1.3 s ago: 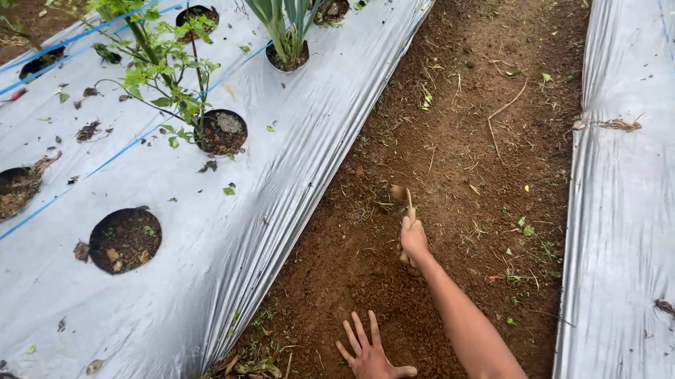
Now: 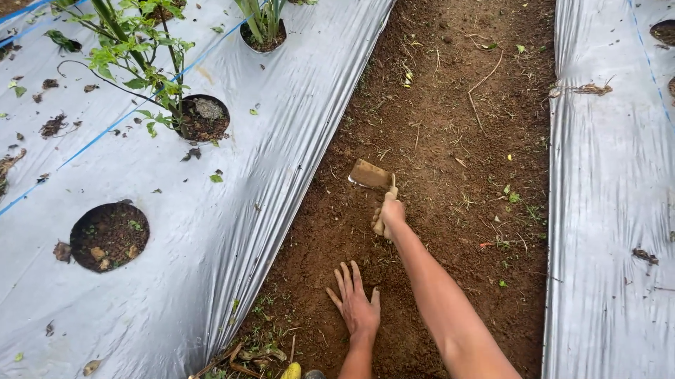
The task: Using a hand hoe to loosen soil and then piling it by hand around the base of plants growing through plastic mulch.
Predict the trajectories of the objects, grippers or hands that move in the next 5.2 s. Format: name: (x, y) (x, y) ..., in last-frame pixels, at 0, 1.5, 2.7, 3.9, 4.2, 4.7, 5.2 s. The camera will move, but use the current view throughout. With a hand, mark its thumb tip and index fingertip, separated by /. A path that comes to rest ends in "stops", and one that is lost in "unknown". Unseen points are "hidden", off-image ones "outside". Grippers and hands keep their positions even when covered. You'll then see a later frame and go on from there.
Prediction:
small hand hoe with wooden handle: (390, 192) (456, 224) (474, 242) (447, 256) (475, 235) (480, 244) (480, 244)
left hand: (376, 290)/(351, 262) (383, 281)/(373, 254) (411, 301)/(394, 253) (416, 282)/(407, 254) (403, 264)/(397, 254) (415, 255)/(411, 237) (415, 247)/(413, 252)
right hand: (391, 197)/(381, 206) (448, 245)/(437, 248) (466, 246)/(460, 251) (441, 285)/(436, 288) (475, 246)/(469, 257) (415, 269)/(437, 257) (434, 242)/(431, 245)

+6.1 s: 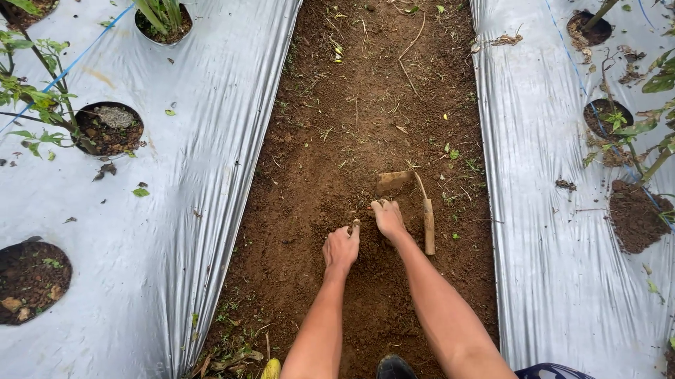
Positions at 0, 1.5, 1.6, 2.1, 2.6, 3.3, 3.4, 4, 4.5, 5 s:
left hand: (356, 229)/(353, 240) (346, 217)/(353, 216) (345, 224)/(352, 209) (347, 233)/(343, 232) (361, 234)/(356, 229) (363, 234)/(354, 224) (362, 228)/(352, 219) (342, 208)/(350, 222) (355, 220)/(352, 220) (350, 220)/(346, 218)
right hand: (373, 203)/(377, 208) (384, 212)/(375, 199) (383, 218)/(374, 204) (380, 199)/(377, 199) (385, 199)/(380, 203) (374, 228)/(373, 219) (369, 223)/(369, 215) (389, 202)/(383, 223) (376, 205)/(364, 210) (371, 208)/(364, 209)

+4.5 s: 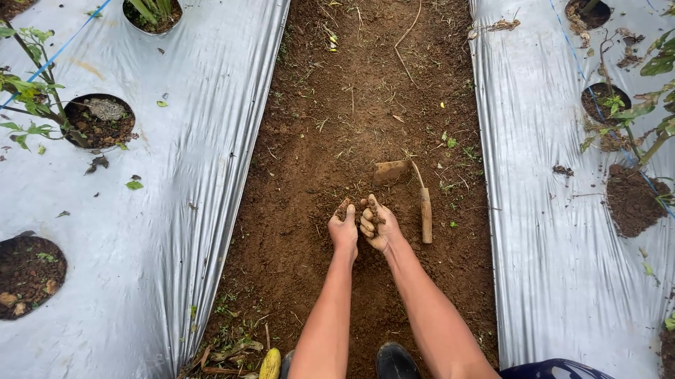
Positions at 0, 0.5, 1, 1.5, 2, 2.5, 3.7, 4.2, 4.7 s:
left hand: (351, 211)/(348, 211) (346, 211)/(342, 209) (344, 214)/(334, 204) (329, 213)/(333, 217) (344, 223)/(335, 212) (337, 204)/(334, 222) (150, 125)/(163, 128) outside outside
right hand: (371, 195)/(360, 200) (366, 199)/(360, 199) (358, 215)/(358, 207) (368, 198)/(363, 218) (363, 211)/(360, 201) (376, 205)/(369, 202) (203, 138)/(196, 150) outside/(2, 207) outside

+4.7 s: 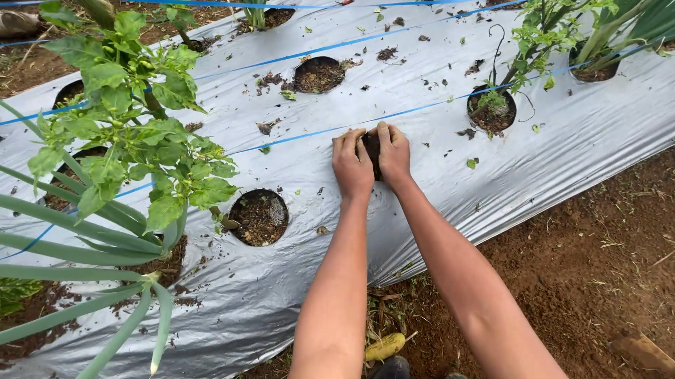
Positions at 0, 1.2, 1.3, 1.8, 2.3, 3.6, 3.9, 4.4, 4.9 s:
left hand: (358, 141)/(362, 131) (412, 149)/(422, 136) (436, 153)/(446, 141) (590, 338)/(599, 323) (588, 330)/(594, 335) (378, 127)/(380, 125) (369, 134)/(374, 127) (374, 124)/(384, 124) (390, 159)/(384, 127)
right hand: (380, 123)/(370, 132) (542, 171)/(537, 163) (592, 210)/(591, 202) outside (586, 360)/(592, 356) (388, 121)/(393, 121) (378, 118)/(383, 121) (450, 111)/(430, 127) (436, 115)/(419, 130)

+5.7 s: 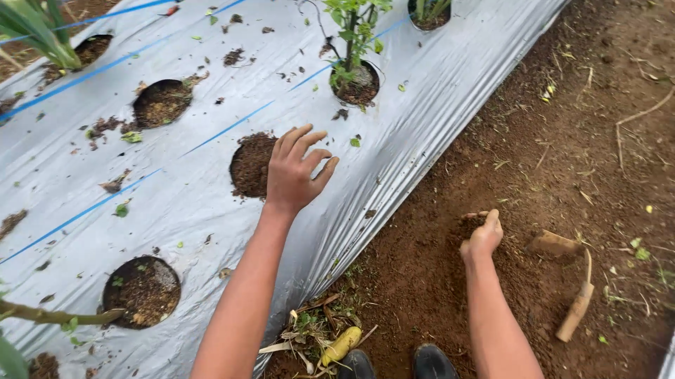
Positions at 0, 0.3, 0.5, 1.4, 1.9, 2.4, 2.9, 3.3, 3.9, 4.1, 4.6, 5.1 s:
left hand: (340, 161)/(333, 157) (474, 252)/(481, 226) (488, 314)/(490, 253) (502, 238)/(497, 221) (405, 191)/(391, 179) (186, 261)/(175, 261) (111, 304)/(115, 307) (94, 325)/(102, 313) (113, 317)/(90, 313) (133, 333)/(111, 350) (119, 331)/(108, 334) (111, 329)/(97, 328)
right hand: (497, 211)/(480, 215) (491, 235)/(496, 232) (519, 235)/(516, 233) (518, 247)/(498, 233) (442, 182)/(434, 176) (186, 230)/(182, 231) (126, 258)/(127, 256) (122, 280)/(99, 279) (148, 308)/(116, 291) (129, 328)/(105, 291) (130, 324)/(95, 306) (122, 300)/(99, 298)

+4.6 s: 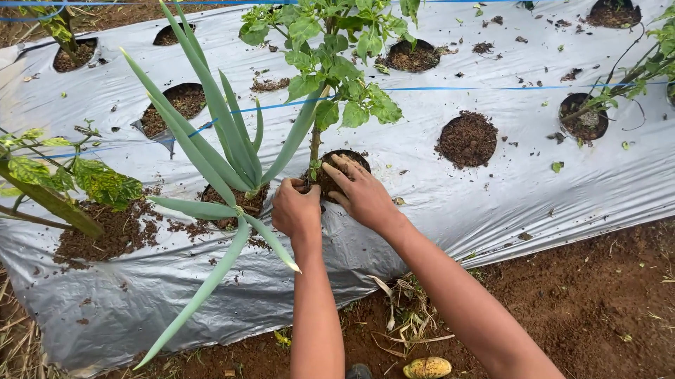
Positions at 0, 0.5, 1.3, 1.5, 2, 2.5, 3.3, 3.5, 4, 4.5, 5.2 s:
left hand: (312, 192)/(303, 189) (311, 187)/(304, 180) (309, 188)/(305, 180) (335, 188)/(336, 176) (340, 188)/(335, 157) (599, 191)/(600, 176) outside/(559, 344) outside/(574, 345) (621, 371)/(607, 352) (584, 343)/(579, 335) (531, 245)/(553, 253)
right hand: (328, 190)/(321, 163) (328, 172)/(315, 161) (329, 175)/(320, 164) (340, 184)/(329, 163) (347, 179)/(339, 170) (559, 207)/(569, 191) (631, 347)/(642, 346) (641, 314)/(657, 309) outside (598, 367)/(590, 351) (566, 261)/(548, 261)

